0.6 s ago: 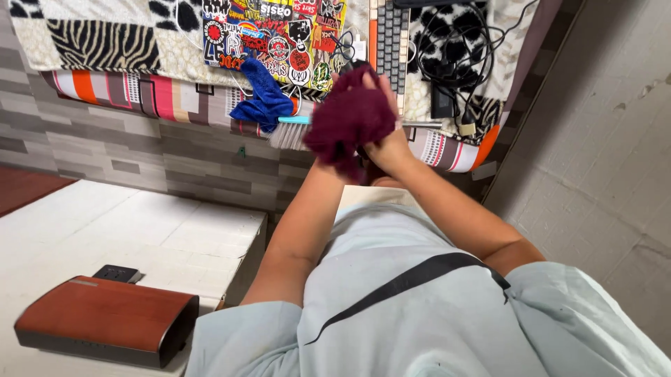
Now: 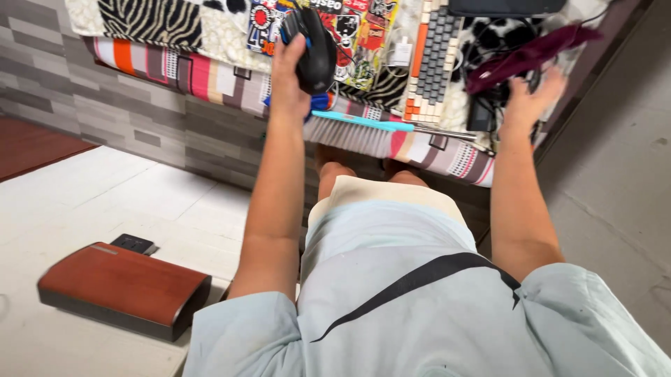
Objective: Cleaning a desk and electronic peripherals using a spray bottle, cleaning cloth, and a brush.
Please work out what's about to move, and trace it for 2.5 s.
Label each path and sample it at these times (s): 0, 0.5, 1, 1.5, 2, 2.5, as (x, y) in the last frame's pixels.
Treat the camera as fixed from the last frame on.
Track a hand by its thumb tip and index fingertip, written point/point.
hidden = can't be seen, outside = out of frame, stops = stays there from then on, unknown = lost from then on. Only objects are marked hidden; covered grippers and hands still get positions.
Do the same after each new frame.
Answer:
maroon cleaning cloth: (524, 57) (468, 21) stops
black wired computer mouse: (311, 50) outside outside (264, 10) stops
cream, grey and orange keyboard: (433, 59) (433, 59) (433, 59) (433, 59) (431, 52) (378, 38)
left hand: (298, 39)/(298, 28) outside outside outside outside outside
right hand: (509, 81)/(540, 65) (337, 79)/(347, 65) (364, 56)/(373, 57) (356, 59)/(365, 59) (396, 80)/(445, 60) (347, 70)/(394, 42)

